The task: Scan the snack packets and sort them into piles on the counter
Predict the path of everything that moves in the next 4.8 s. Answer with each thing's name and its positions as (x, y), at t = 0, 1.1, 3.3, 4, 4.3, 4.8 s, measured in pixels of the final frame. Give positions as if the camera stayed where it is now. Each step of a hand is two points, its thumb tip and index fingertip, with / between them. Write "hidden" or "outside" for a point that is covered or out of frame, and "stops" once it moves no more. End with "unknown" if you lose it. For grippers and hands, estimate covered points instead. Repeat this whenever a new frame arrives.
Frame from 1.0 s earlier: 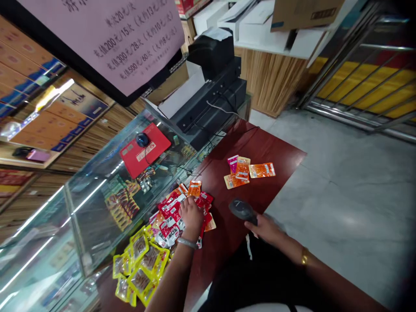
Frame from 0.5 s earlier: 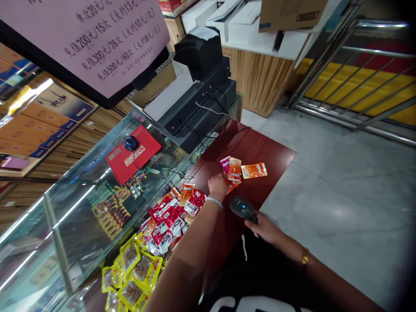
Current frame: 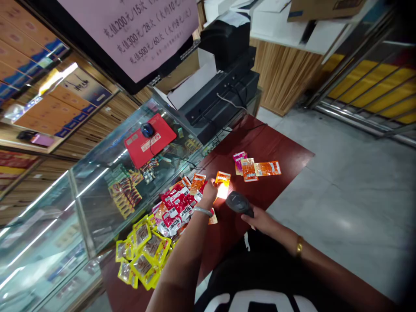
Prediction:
handheld barcode scanner: (239, 204) (259, 193) (240, 193) (256, 194) (251, 192) (240, 199)
orange snack packet: (222, 184) (201, 187) hidden hidden hidden hidden
orange snack packet: (249, 170) (239, 174) (221, 182) hidden hidden hidden
magenta snack packet: (239, 161) (239, 161) (210, 187) stops
orange snack packet: hidden hidden (243, 162) (240, 163) (228, 171) (202, 184)
left hand: (222, 184)/(218, 182) (240, 181)/(233, 177) (205, 185)/(202, 183) (243, 165)/(237, 162) (234, 168)/(231, 168) (210, 184)/(205, 179)
right hand: (238, 216)/(238, 208) (258, 203)/(258, 202) (240, 203)/(240, 201) (256, 204)/(255, 203) (252, 203)/(251, 201) (242, 210)/(240, 204)

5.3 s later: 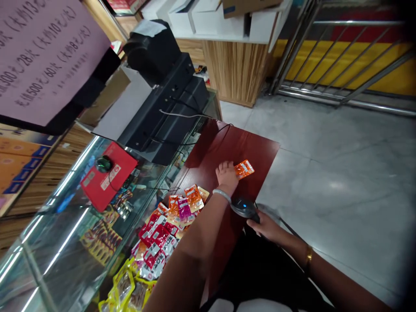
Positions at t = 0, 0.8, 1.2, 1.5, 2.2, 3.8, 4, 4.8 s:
handheld barcode scanner: (244, 208) (211, 226) (207, 236) (213, 231) (220, 212) (221, 194) (224, 192) (216, 204)
orange snack packet: (243, 169) (189, 207) (189, 204) (189, 204) (191, 195) (196, 175) stops
left hand: (238, 174)/(232, 163) (184, 211)/(183, 206) (167, 234)/(162, 231) (192, 209)/(183, 209) (194, 194)/(191, 196) unknown
right hand: (245, 220)/(244, 215) (213, 244)/(213, 229) (210, 256)/(211, 237) (215, 249)/(217, 233) (220, 227)/(224, 217) (222, 207)/(226, 202) (225, 205)/(230, 202) (217, 217)/(221, 211)

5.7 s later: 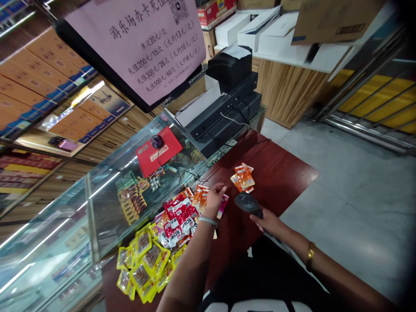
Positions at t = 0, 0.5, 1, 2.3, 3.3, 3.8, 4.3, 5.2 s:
handheld barcode scanner: (247, 204) (244, 206) (243, 207) (241, 206) stops
magenta snack packet: (223, 205) (220, 197) (223, 187) (241, 180) hidden hidden hidden hidden
orange snack packet: hidden (204, 196) (204, 196) (228, 186) (239, 185) hidden hidden hidden
orange snack packet: hidden hidden hidden (200, 197) (215, 183) (223, 175) stops
red snack packet: hidden hidden hidden hidden (217, 208) (217, 207) (216, 196) (234, 173)
left hand: (226, 189)/(223, 187) (219, 202)/(216, 199) (225, 188)/(227, 188) (220, 187)/(221, 188) unknown
right hand: (248, 215)/(249, 211) (246, 218)/(246, 213) (245, 219)/(245, 213) (241, 218)/(241, 212) (239, 217)/(239, 211) (240, 218)/(240, 212) (240, 218)/(240, 211) (239, 219)/(240, 214)

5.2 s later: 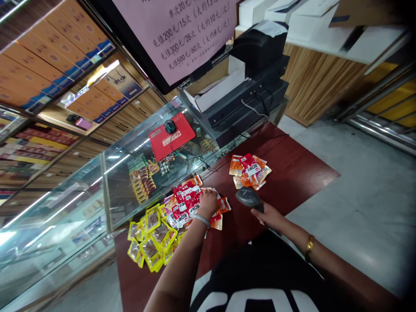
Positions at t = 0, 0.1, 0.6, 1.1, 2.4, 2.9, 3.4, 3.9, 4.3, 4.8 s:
handheld barcode scanner: (248, 198) (247, 199) (242, 204) (244, 203) (222, 200) (226, 202) (226, 205) (228, 201) (234, 199) (232, 203)
orange snack packet: (215, 196) (215, 196) (223, 188) (237, 165) stops
red snack packet: hidden hidden hidden hidden (214, 188) (230, 187) stops
red snack packet: hidden hidden hidden hidden hidden (198, 199) (199, 193) (208, 186) (229, 178) (229, 178)
left hand: (221, 204)/(218, 194) (219, 208)/(216, 199) (222, 184)/(221, 184) (228, 182)/(227, 179) (219, 196)/(216, 190) (203, 200)/(195, 200) (204, 198)/(195, 196) (208, 186)/(207, 186) (224, 185)/(221, 182) (211, 188)/(210, 187)
right hand: (249, 210)/(250, 206) (249, 211)/(249, 206) (244, 218)/(243, 211) (243, 214)/(244, 208) (223, 212)/(227, 207) (225, 214)/(230, 209) (226, 217)/(228, 208) (227, 214)/(229, 206) (234, 211)/(238, 206) (231, 216)/(234, 208)

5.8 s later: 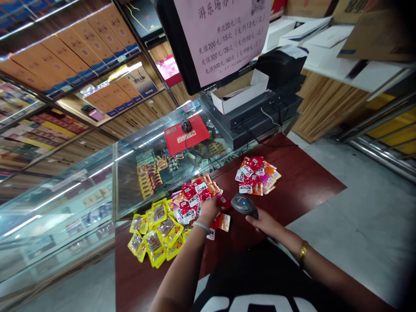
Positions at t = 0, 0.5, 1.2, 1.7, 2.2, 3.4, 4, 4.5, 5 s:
red snack packet: (222, 203) (228, 193) (273, 203) stops
orange snack packet: (224, 222) (224, 222) (222, 217) (228, 210) hidden (249, 190) stops
red snack packet: hidden hidden hidden hidden hidden (207, 188) (237, 176) (237, 176) hidden
orange snack packet: hidden hidden hidden hidden hidden (221, 187) (220, 185) (223, 187) (235, 179)
left hand: (223, 209)/(219, 202) (235, 196)/(233, 195) (222, 212)/(222, 210) (232, 207)/(230, 202) unknown

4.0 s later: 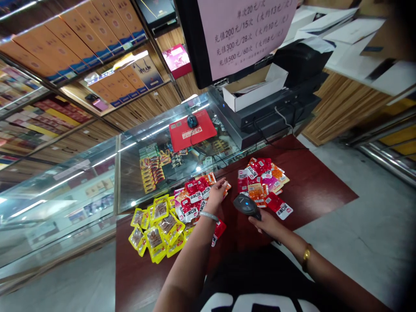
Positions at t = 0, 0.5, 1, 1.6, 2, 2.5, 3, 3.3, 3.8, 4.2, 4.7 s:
handheld barcode scanner: (246, 205) (247, 206) (252, 204) (259, 209) (248, 206) (253, 211) (241, 226) (242, 223) (239, 217) (233, 214) (225, 205)
orange snack packet: (224, 185) (227, 187) (240, 180) (274, 187) stops
magenta snack packet: (228, 201) (228, 201) (228, 201) (228, 201) (236, 196) (259, 198) stops
red snack packet: (218, 231) (218, 231) (218, 231) (218, 231) (218, 231) (225, 219) (223, 226) (225, 218) (245, 196) stops
left hand: (226, 184)/(225, 181) (222, 189)/(222, 191) (233, 182)/(234, 183) (236, 195)/(229, 192) (230, 202)/(226, 198) (230, 216)/(225, 207) (222, 232)/(216, 225) (225, 225)/(220, 218) (207, 212)/(197, 207) (197, 197)/(189, 198) (200, 191)/(191, 192)
right hand: (247, 218)/(249, 214) (248, 219)/(249, 214) (252, 216)/(253, 214) (259, 220)/(259, 214) (250, 219)/(250, 214) (254, 225)/(255, 220) (244, 240)/(242, 229) (244, 238)/(242, 227) (241, 231)/(241, 221) (234, 226)/(235, 217) (227, 218)/(228, 212)

